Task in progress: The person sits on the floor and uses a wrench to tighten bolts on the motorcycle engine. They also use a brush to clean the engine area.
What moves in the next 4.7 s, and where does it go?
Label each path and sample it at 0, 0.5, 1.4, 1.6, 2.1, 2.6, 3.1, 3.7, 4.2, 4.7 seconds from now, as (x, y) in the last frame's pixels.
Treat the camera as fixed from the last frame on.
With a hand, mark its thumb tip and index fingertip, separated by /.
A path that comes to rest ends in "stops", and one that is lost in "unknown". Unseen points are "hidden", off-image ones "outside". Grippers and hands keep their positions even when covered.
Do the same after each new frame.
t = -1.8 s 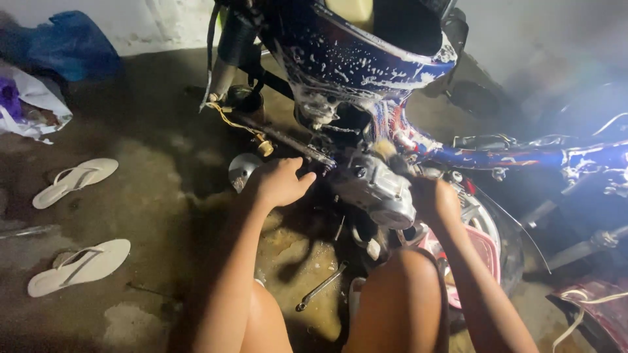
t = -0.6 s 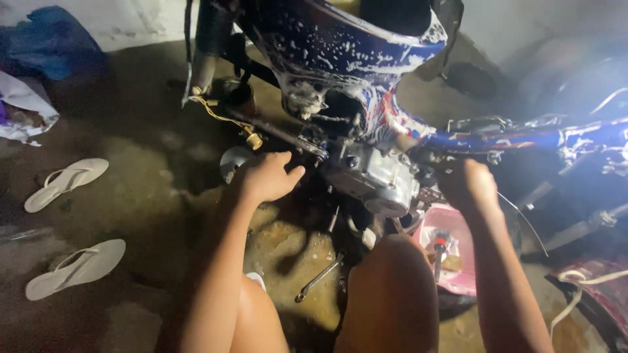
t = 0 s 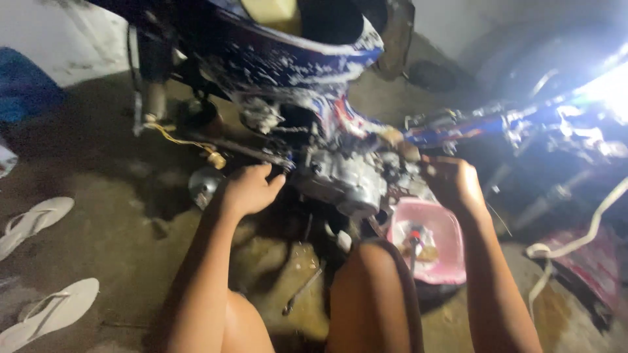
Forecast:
paintbrush with pale bristles: (411, 152) (447, 222) (422, 223) (419, 171) (368, 134) (368, 128) (371, 145) (347, 153) (335, 154) (352, 106)
left hand: (282, 177)/(270, 172) (345, 180)/(334, 167) (331, 179)/(322, 175) (319, 178)/(306, 178) (275, 190)/(263, 173) (277, 194)/(266, 177) (286, 196)/(275, 179) (282, 196)/(269, 183) (267, 188)/(256, 184) (265, 183)/(250, 172)
right hand: (422, 174)/(418, 163) (459, 233)/(458, 225) (438, 228)/(435, 225) (448, 186)/(448, 183) (386, 148)/(385, 140) (384, 145)/(382, 140) (397, 160)/(396, 153) (358, 159)/(356, 151) (342, 163)/(341, 154) (374, 126)/(375, 122)

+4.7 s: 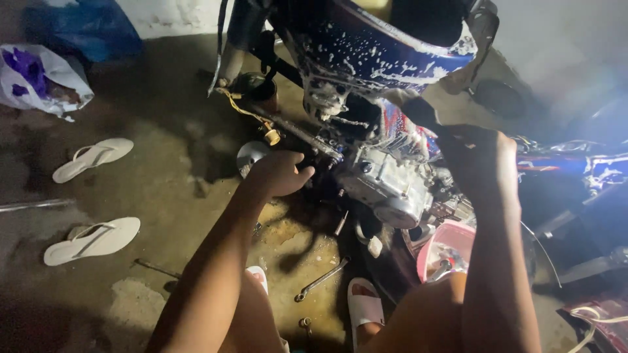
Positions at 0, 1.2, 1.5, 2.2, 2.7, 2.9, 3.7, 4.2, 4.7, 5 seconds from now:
paintbrush with pale bristles: (420, 111) (344, 113) (310, 116) (302, 131) (306, 127) (311, 132) (305, 125) (307, 129) (334, 134) (274, 108)
left hand: (313, 169)/(300, 155) (306, 162)/(297, 165) (288, 153)/(279, 166) (290, 152)/(288, 154) (293, 146)/(296, 152) (293, 144)/(290, 157) (288, 139)/(291, 154) (290, 141)/(289, 158) (313, 151)/(305, 165) (266, 126)/(264, 141)
right hand: (438, 136)/(439, 132) (350, 135)/(354, 130) (305, 134)/(301, 143) (291, 170)/(288, 172) (419, 169)/(410, 155) (430, 164)/(422, 155) (433, 158)/(429, 151) (434, 165)/(427, 157) (433, 166)/(424, 157) (435, 168)/(431, 162)

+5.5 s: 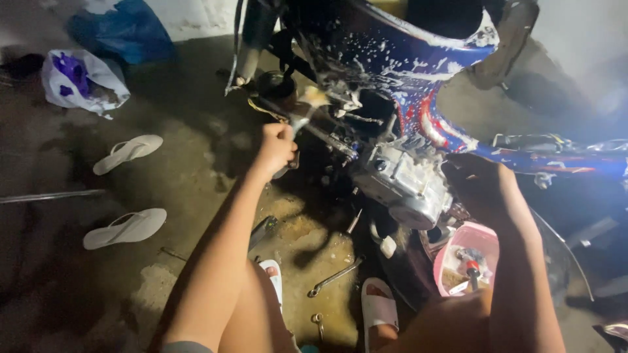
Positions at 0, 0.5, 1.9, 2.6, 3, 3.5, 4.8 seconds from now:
paintbrush with pale bristles: (301, 115) (317, 121) (292, 112) (326, 123) (339, 129) (335, 119) (320, 123)
left hand: (294, 134)/(296, 146) (301, 133)/(304, 146) (284, 130)/(287, 139) (312, 144)/(318, 151) (325, 144)/(323, 160) (322, 133)/(319, 142) (304, 135)/(310, 129)
right hand: (449, 173)/(446, 166) (456, 177)/(449, 167) (454, 175)/(448, 164) (447, 175)/(441, 155) (440, 168)/(436, 159) (442, 172)/(437, 166) (440, 174)/(436, 178)

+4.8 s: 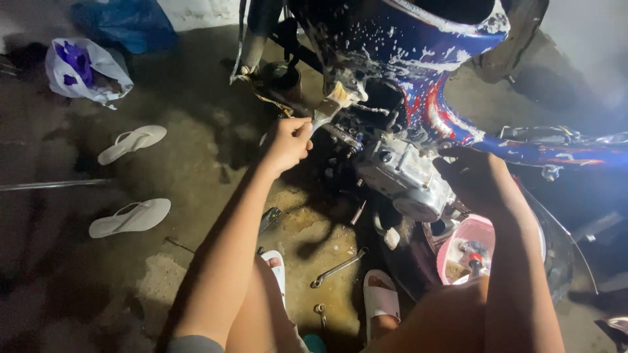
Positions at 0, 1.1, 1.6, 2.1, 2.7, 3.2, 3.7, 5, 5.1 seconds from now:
paintbrush with pale bristles: (325, 112) (313, 103) (295, 111) (307, 147) (350, 152) (465, 251) (486, 244) (498, 223) (494, 210)
left hand: (308, 123)/(315, 118) (300, 115)/(305, 114) (286, 120)/(291, 133) (300, 163)/(297, 154) (342, 165)/(341, 174) (472, 250)/(458, 258) (410, 175)/(401, 184) (329, 135)/(301, 150) (333, 140)/(303, 154)
right hand: (445, 164)/(441, 167) (464, 177)/(456, 167) (441, 170)/(437, 166) (443, 191)/(431, 179) (481, 235)/(483, 207) (455, 262)/(466, 243) (478, 251)/(481, 246) (506, 232)/(496, 221) (499, 216)/(497, 205)

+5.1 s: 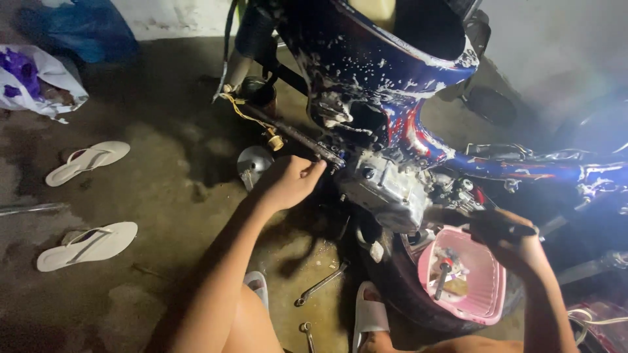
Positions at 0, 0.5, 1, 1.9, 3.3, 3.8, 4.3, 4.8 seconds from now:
paintbrush with pale bristles: (469, 223) (396, 139) (381, 143) (398, 126) (380, 147) (372, 119) (379, 132) (460, 180)
left hand: (324, 162)/(295, 177) (307, 163)/(287, 189) (309, 167)/(288, 191) (297, 171)/(281, 196) (284, 168)/(290, 168) (289, 176)/(293, 170) (298, 175)/(301, 172) (336, 183)/(335, 191)
right hand: (473, 228)/(471, 218) (413, 146)/(407, 129) (386, 147)/(398, 148) (381, 140)/(385, 143) (388, 143)/(383, 139) (371, 132)/(367, 127) (378, 137)/(376, 132) (466, 188)/(473, 184)

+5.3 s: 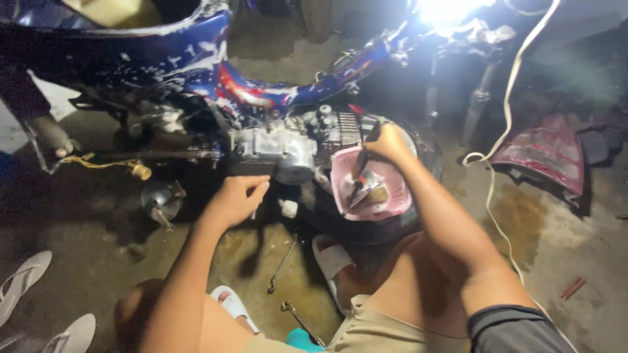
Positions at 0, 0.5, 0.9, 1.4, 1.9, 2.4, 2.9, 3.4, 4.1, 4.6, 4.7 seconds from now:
paintbrush with pale bristles: (362, 160) (359, 165) (353, 147) (245, 109) (171, 104) (179, 104) (175, 109) (170, 111) (178, 103) (198, 106) (195, 103)
left hand: (261, 186)/(269, 179) (226, 205)/(230, 196) (183, 198)/(184, 186) (181, 189)/(185, 184) (172, 179)/(173, 170) (173, 183)/(174, 174) (177, 176)/(179, 168) (180, 173)/(182, 163) (167, 173)/(170, 159) (170, 173)/(169, 180) (170, 170)/(166, 181)
right hand: (362, 147)/(371, 144) (352, 164)/(360, 161) (349, 153)/(354, 146) (257, 113)/(251, 106) (181, 112)/(172, 107) (191, 120)/(181, 114) (192, 121)/(184, 116) (191, 126)/(183, 122) (193, 118)/(185, 112) (219, 119)/(209, 120) (215, 114)/(207, 118)

